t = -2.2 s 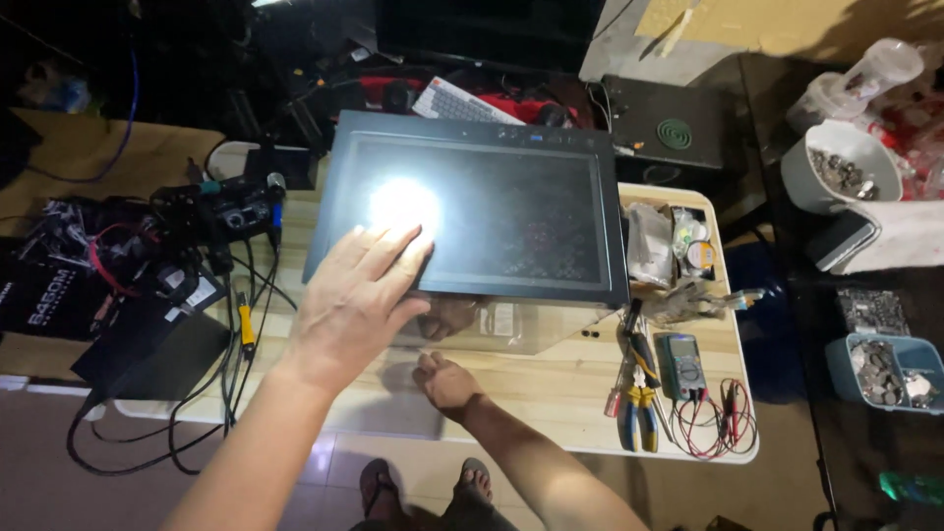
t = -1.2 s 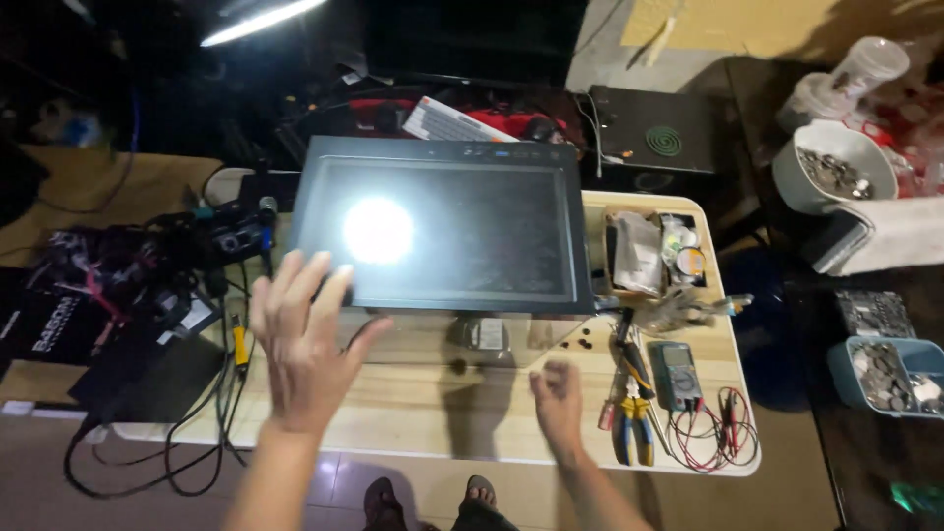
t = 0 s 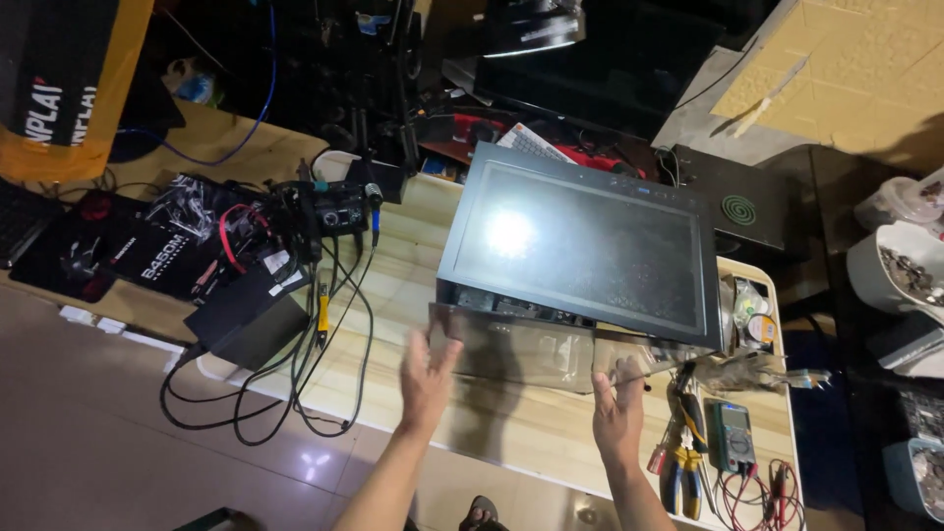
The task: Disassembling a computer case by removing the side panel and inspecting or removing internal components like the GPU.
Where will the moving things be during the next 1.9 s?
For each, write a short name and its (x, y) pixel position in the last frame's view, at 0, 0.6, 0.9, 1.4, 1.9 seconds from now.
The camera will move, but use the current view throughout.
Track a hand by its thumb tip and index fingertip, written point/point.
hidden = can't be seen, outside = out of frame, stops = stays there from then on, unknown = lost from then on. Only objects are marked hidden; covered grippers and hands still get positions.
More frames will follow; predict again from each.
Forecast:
glass side panel with black border: (528, 354) (500, 391) (476, 447) outside outside
left hand: (456, 345)/(416, 329) (407, 373)/(402, 367) unknown
right hand: (600, 374)/(615, 365) (571, 420)/(609, 399) (573, 505)/(574, 506) outside outside

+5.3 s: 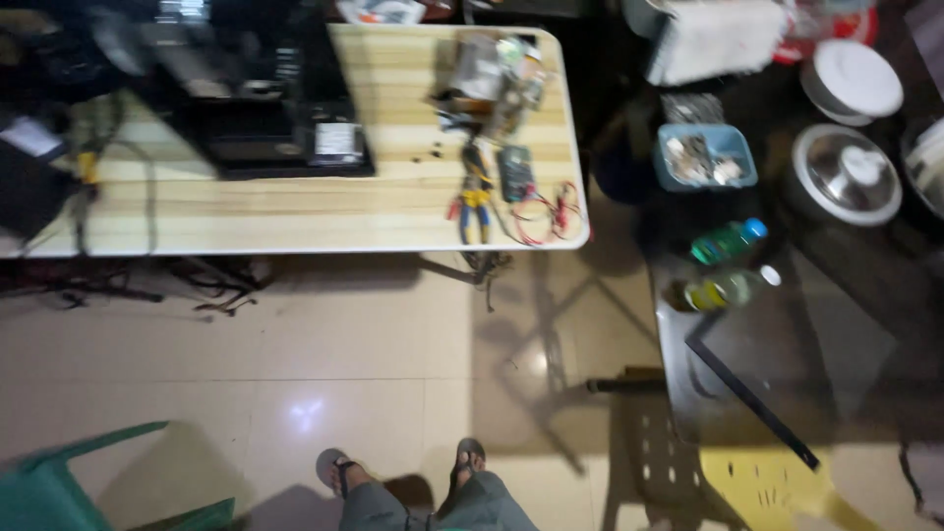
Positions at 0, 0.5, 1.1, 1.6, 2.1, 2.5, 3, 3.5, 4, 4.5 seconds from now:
black computer case: (243, 81) (243, 81) (243, 81) (243, 81) (269, 7) (287, 20) (267, 17) (242, 5) (256, 3) (265, 22)

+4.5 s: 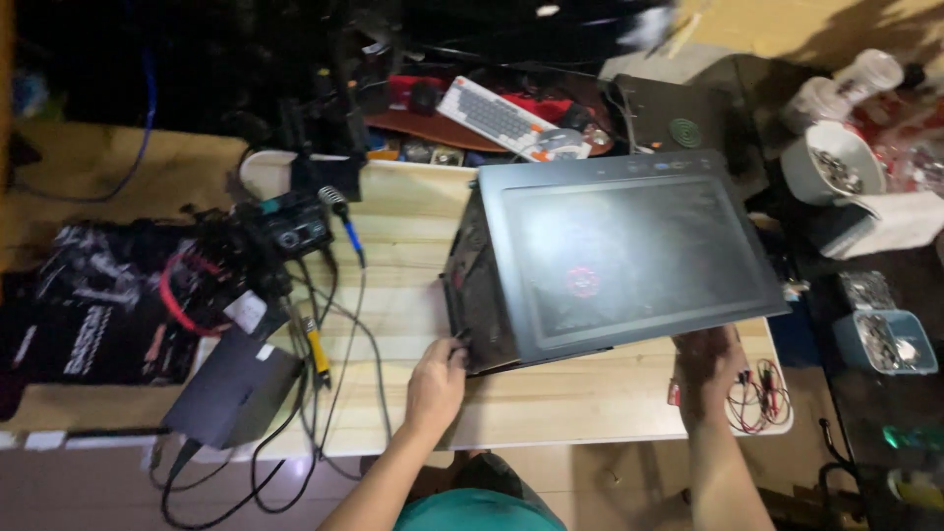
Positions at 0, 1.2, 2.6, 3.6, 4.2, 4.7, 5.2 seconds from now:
black computer case: (605, 265) (632, 261) stops
left hand: (459, 352)/(461, 346) (457, 346)/(460, 365) (461, 359)/(465, 371) (461, 365)/(458, 362) (449, 374)/(459, 363) (460, 366)/(460, 361) (454, 358)/(461, 362)
right hand: (691, 332)/(704, 315) (500, 370)/(489, 391) (473, 357)/(468, 379) (477, 355)/(468, 380) (478, 356)/(471, 382) (481, 359)/(476, 380) (478, 359)/(479, 381)

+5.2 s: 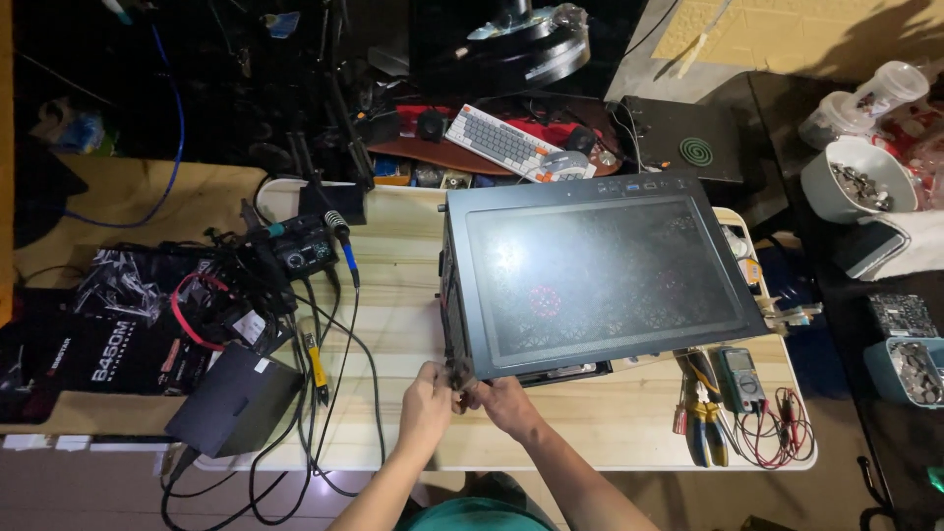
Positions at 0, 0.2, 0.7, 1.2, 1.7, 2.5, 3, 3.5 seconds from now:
black metal slot cover bracket: (459, 397) (459, 393) (460, 395) (458, 392) (457, 397) (455, 387) (568, 412) (663, 370)
left hand: (442, 379)/(449, 383) (444, 377)/(444, 384) (440, 374)/(445, 381) (443, 386)/(444, 379) (444, 394)/(451, 392) (436, 384)/(447, 376) (462, 457)/(462, 455) (534, 460)/(530, 462)
right hand: (463, 379)/(465, 402) (464, 381)/(464, 404) (466, 389)/(464, 407) (465, 386)/(462, 403) (470, 392)/(462, 405) (467, 383)/(467, 398) (551, 429)/(553, 431) (663, 384)/(660, 391)

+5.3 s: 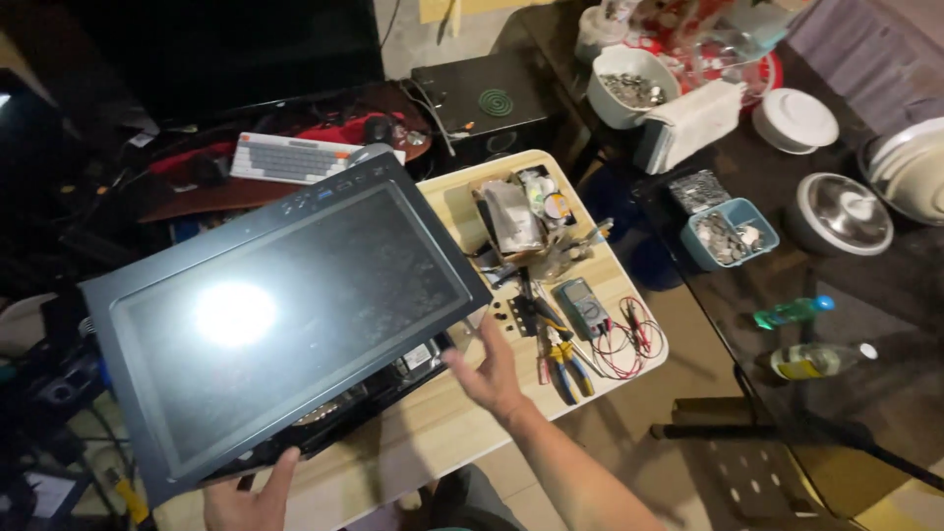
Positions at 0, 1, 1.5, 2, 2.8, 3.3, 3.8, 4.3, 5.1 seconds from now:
black computer case: (288, 332) (305, 327) (311, 325) (307, 365) (368, 402) (366, 402) (355, 412) stops
right hand: (448, 354)/(465, 312) (478, 277)/(456, 269) (426, 226)/(399, 206) (422, 281)/(404, 235) (424, 271)/(406, 287) (439, 287)/(429, 288) (391, 389)/(401, 393) (409, 408)/(392, 384) (379, 398)/(381, 408)

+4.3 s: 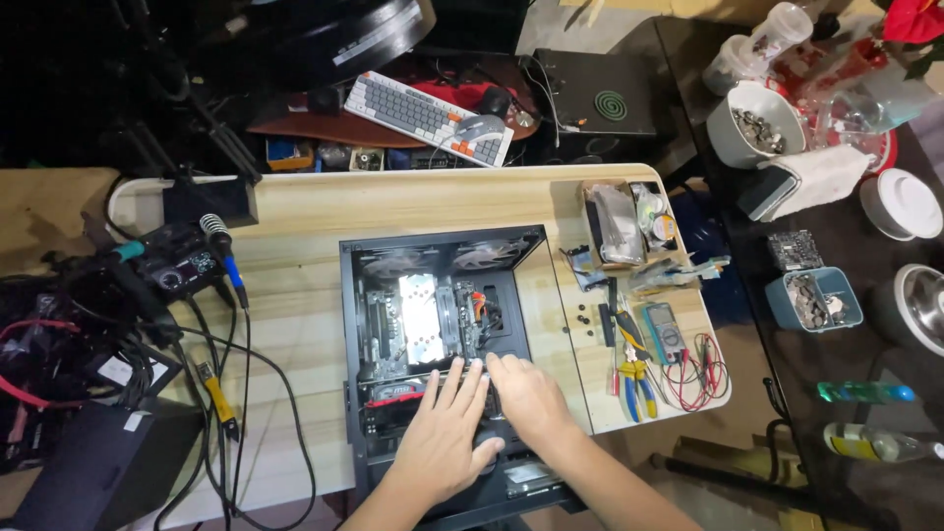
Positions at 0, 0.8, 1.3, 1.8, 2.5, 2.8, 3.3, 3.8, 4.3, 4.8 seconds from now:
black and yellow screwdriver: (628, 327) (628, 327) (628, 327) (628, 327) (628, 327) (628, 327) (639, 318) (728, 318) (359, 404) (330, 405)
black and yellow GPU power cable: hidden hidden hidden (502, 414) (558, 392) stops
left hand: (503, 443)/(486, 377) (508, 442)/(487, 376) (477, 445)/(478, 402) (349, 400)/(344, 388) (338, 402)/(343, 394) (332, 402)/(335, 398) (345, 393)/(348, 390) (357, 402)/(360, 393) (360, 401)/(356, 382) (354, 408)/(357, 391)
right hand: (504, 383)/(491, 356) (498, 368)/(497, 378) (512, 402)/(526, 372) (496, 424)/(494, 413) (643, 394)/(648, 387) (643, 354)/(653, 348) (634, 324)/(647, 311) (711, 323)/(773, 298) (377, 419)/(377, 388) (348, 412)/(334, 382)

